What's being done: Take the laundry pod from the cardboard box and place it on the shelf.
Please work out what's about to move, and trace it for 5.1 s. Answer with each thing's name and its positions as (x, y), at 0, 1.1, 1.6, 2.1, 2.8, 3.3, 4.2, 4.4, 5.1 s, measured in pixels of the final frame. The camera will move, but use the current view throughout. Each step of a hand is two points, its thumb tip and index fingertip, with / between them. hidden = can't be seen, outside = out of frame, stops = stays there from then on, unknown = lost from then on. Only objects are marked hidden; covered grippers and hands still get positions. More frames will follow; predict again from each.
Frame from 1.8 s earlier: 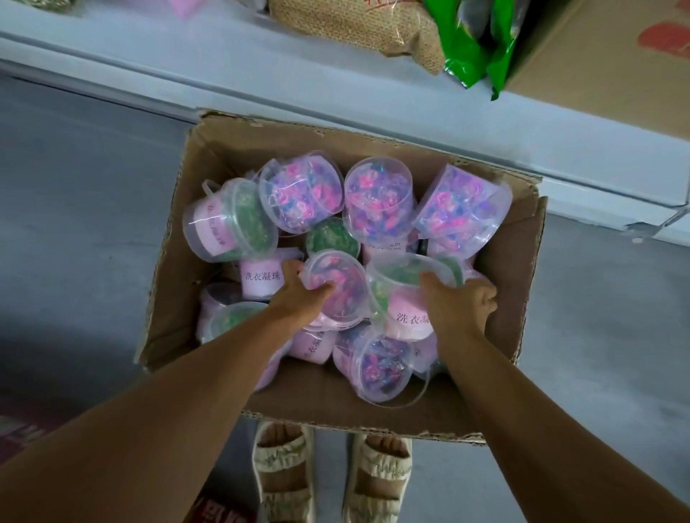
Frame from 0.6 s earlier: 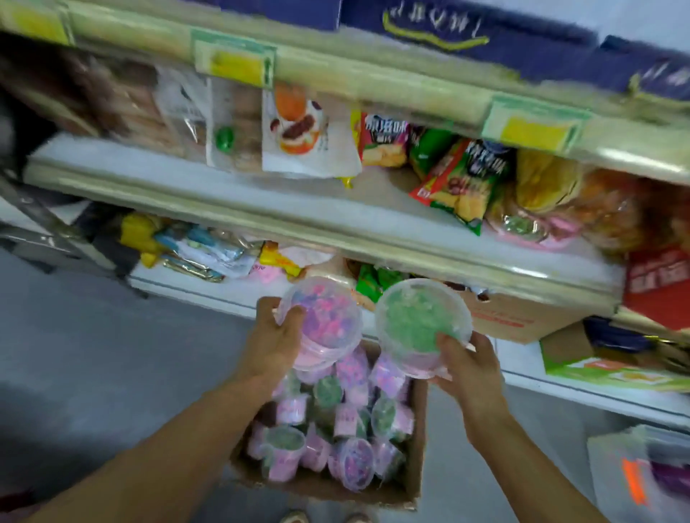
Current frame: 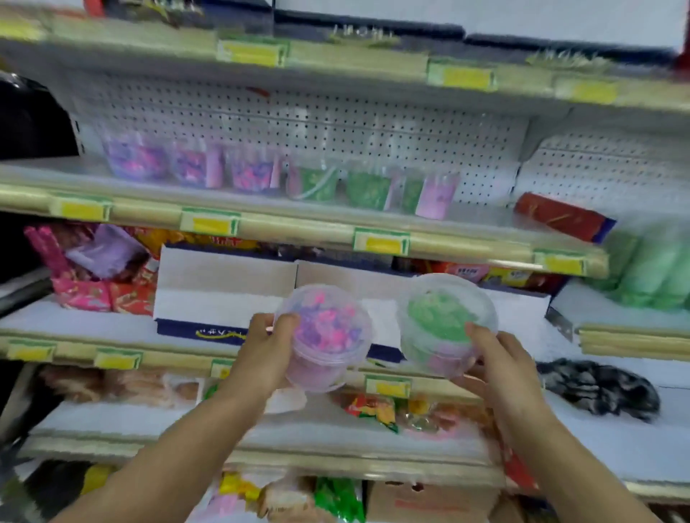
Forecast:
clear tub of pink and blue laundry pods: (323, 336) (396, 189) (386, 192) (326, 183) (58, 133) (41, 136) (50, 139) (50, 139) hidden
clear tub of green laundry pods: (445, 324) (487, 215) (475, 209) (484, 211) (484, 211) (484, 211) (484, 211) (484, 211) hidden
left hand: (293, 314)/(289, 318) (371, 161)/(365, 173) (361, 165)/(353, 175) (293, 151)/(299, 168) (64, 147)/(29, 101) (46, 143)/(9, 110) (104, 162)/(93, 128) (156, 199)/(158, 171) (272, 465)/(263, 448)
right hand: (466, 321)/(470, 327) (502, 182)/(513, 196) (482, 207)/(510, 168) (349, 196)/(348, 148) (72, 126)/(90, 108) (98, 141)/(107, 101) (147, 184)/(154, 144) (191, 215)/(197, 176) (336, 450)/(334, 416)

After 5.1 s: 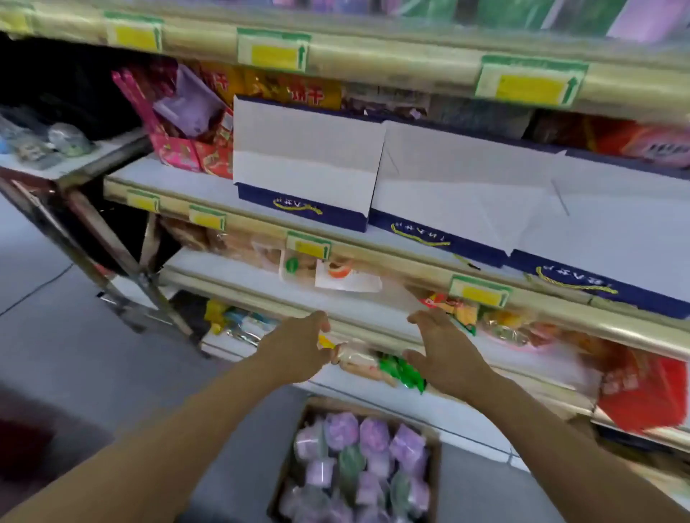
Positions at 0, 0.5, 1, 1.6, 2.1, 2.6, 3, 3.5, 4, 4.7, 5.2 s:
clear tub of pink and blue laundry pods: (374, 435) (374, 435) (374, 435) (374, 435) (376, 436) (370, 446) (353, 484) (350, 479) (347, 465) (264, 342) (163, 177)
clear tub of pink and blue laundry pods: (408, 444) (408, 444) (408, 444) (408, 444) (405, 449) (402, 454) (392, 460) (383, 469) (386, 459) (350, 340) (293, 147)
left hand: (333, 347)/(327, 329) (314, 444)/(308, 430) (350, 469)/(343, 451) (376, 462)/(378, 428) (370, 468)/(375, 428) (376, 464)/(356, 435) (352, 480)/(335, 482) (349, 476)/(331, 472) (340, 461)/(326, 460) (253, 335)/(249, 338) (120, 152)/(136, 176)
right hand: (402, 349)/(406, 315) (405, 458)/(411, 431) (409, 477)/(418, 463) (424, 467)/(425, 436) (421, 459)/(422, 448) (420, 449)/(424, 462) (406, 461)/(410, 477) (388, 471)/(401, 461) (389, 454)/(404, 451) (375, 332)/(374, 338) (333, 125)/(328, 151)

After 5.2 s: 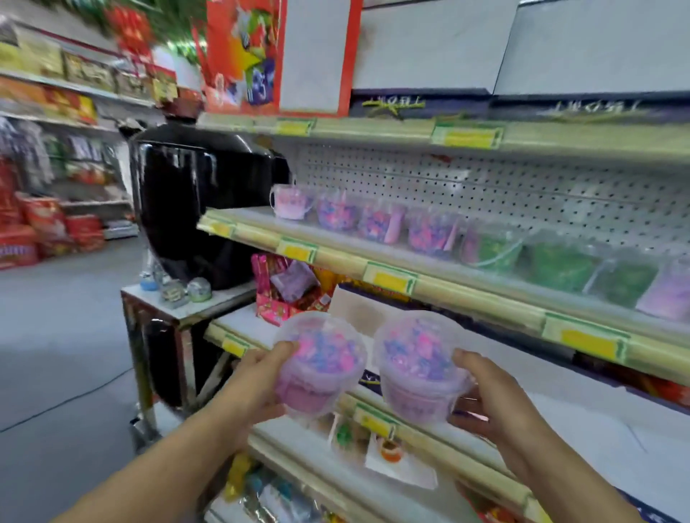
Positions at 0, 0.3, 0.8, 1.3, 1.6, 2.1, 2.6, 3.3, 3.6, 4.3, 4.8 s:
clear tub of pink and blue laundry pods: (318, 362) (307, 301) (253, 209) (240, 187) (234, 189) (252, 190) (247, 183) (228, 168) (228, 168) hidden hidden
clear tub of pink and blue laundry pods: (423, 364) (416, 295) (348, 220) (317, 201) (319, 203) (319, 207) (294, 208) (277, 208) (279, 207) (279, 207) hidden
left hand: (296, 341)/(289, 352) (283, 280)/(287, 294) (241, 190)/(244, 207) (232, 166)/(236, 186) (243, 183)/(238, 194) (252, 198)/(238, 191) (243, 201)/(243, 194) (243, 201)/(251, 189) (239, 197)/(244, 173) (309, 383)/(325, 366) (360, 490)/(376, 476)
right hand: (450, 353)/(440, 366) (444, 277)/(430, 289) (352, 200)/(347, 213) (314, 180)/(311, 189) (313, 179)/(312, 190) (311, 182)/(312, 196) (285, 180)/(288, 197) (256, 198)/(280, 182) (260, 207)/(275, 184) (339, 408)/(361, 391) outside

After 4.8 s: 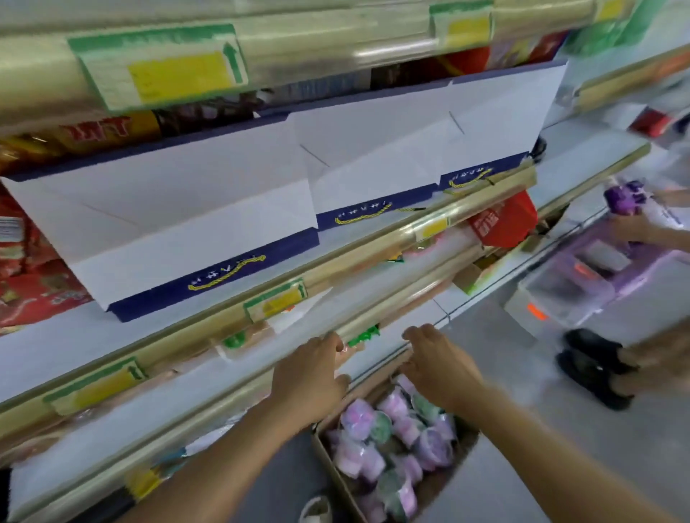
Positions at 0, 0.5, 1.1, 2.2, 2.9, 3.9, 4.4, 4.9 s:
clear tub of green laundry pods: hidden hidden (369, 433) (369, 433) (365, 448) (377, 450) (390, 429) (457, 409)
clear tub of pink and blue laundry pods: (358, 418) (358, 418) (358, 418) (358, 418) (360, 419) (375, 410) (390, 375) (411, 293)
left hand: (349, 365)/(343, 339) (388, 354)/(379, 333) (418, 404)/(399, 398) (374, 449)/(347, 452) (363, 450)/(341, 461) (365, 454)/(351, 467) (358, 431)/(345, 447) (364, 393)/(322, 411)
right hand: (406, 360)/(406, 339) (433, 346)/(433, 326) (465, 348)/(453, 338) (390, 424)/(378, 407) (357, 422)/(355, 404) (377, 406)/(380, 392) (393, 366)/(394, 357) (434, 282)/(423, 278)

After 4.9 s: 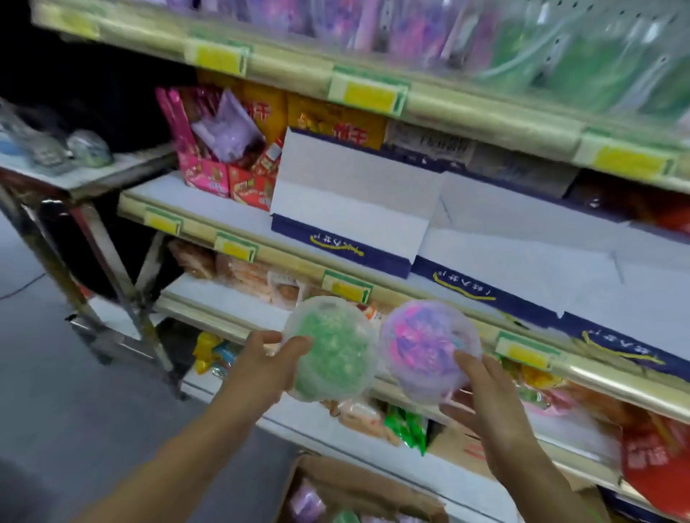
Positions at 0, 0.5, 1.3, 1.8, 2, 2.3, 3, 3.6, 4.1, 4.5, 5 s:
clear tub of green laundry pods: (330, 348) (344, 173) outside outside outside outside outside (529, 9) (526, 43) (519, 42) (519, 42)
clear tub of pink and blue laundry pods: (428, 349) (501, 179) outside outside outside outside outside stops
left hand: (312, 332)/(288, 336) (294, 132)/(285, 175) outside outside outside outside outside (509, 4)/(484, 11) (492, 67)/(488, 35) (467, 60)/(462, 6) (420, 265)/(415, 228)
right hand: (452, 353)/(452, 351) (561, 158)/(534, 178) outside outside outside outside outside outside (537, 21)/(574, 7) (552, 56)/outside (480, 265)/(482, 227)

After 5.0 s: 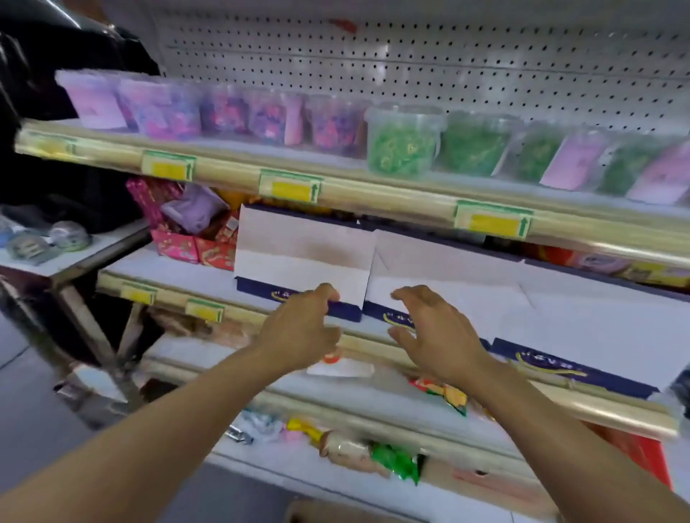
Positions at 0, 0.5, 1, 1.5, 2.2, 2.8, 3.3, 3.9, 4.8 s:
clear tub of green laundry pods: hidden outside outside outside outside outside outside (300, 492) (303, 264)
clear tub of pink and blue laundry pods: hidden outside outside outside outside outside outside (386, 475) (466, 244)
left hand: (342, 325)/(339, 292) (313, 479)/(317, 456) outside outside outside outside outside (287, 484)/(275, 487) (259, 240)/(254, 250)
right hand: (388, 321)/(390, 287) (380, 481)/(385, 452) outside outside outside outside outside (410, 476)/(406, 473) (506, 229)/(494, 237)

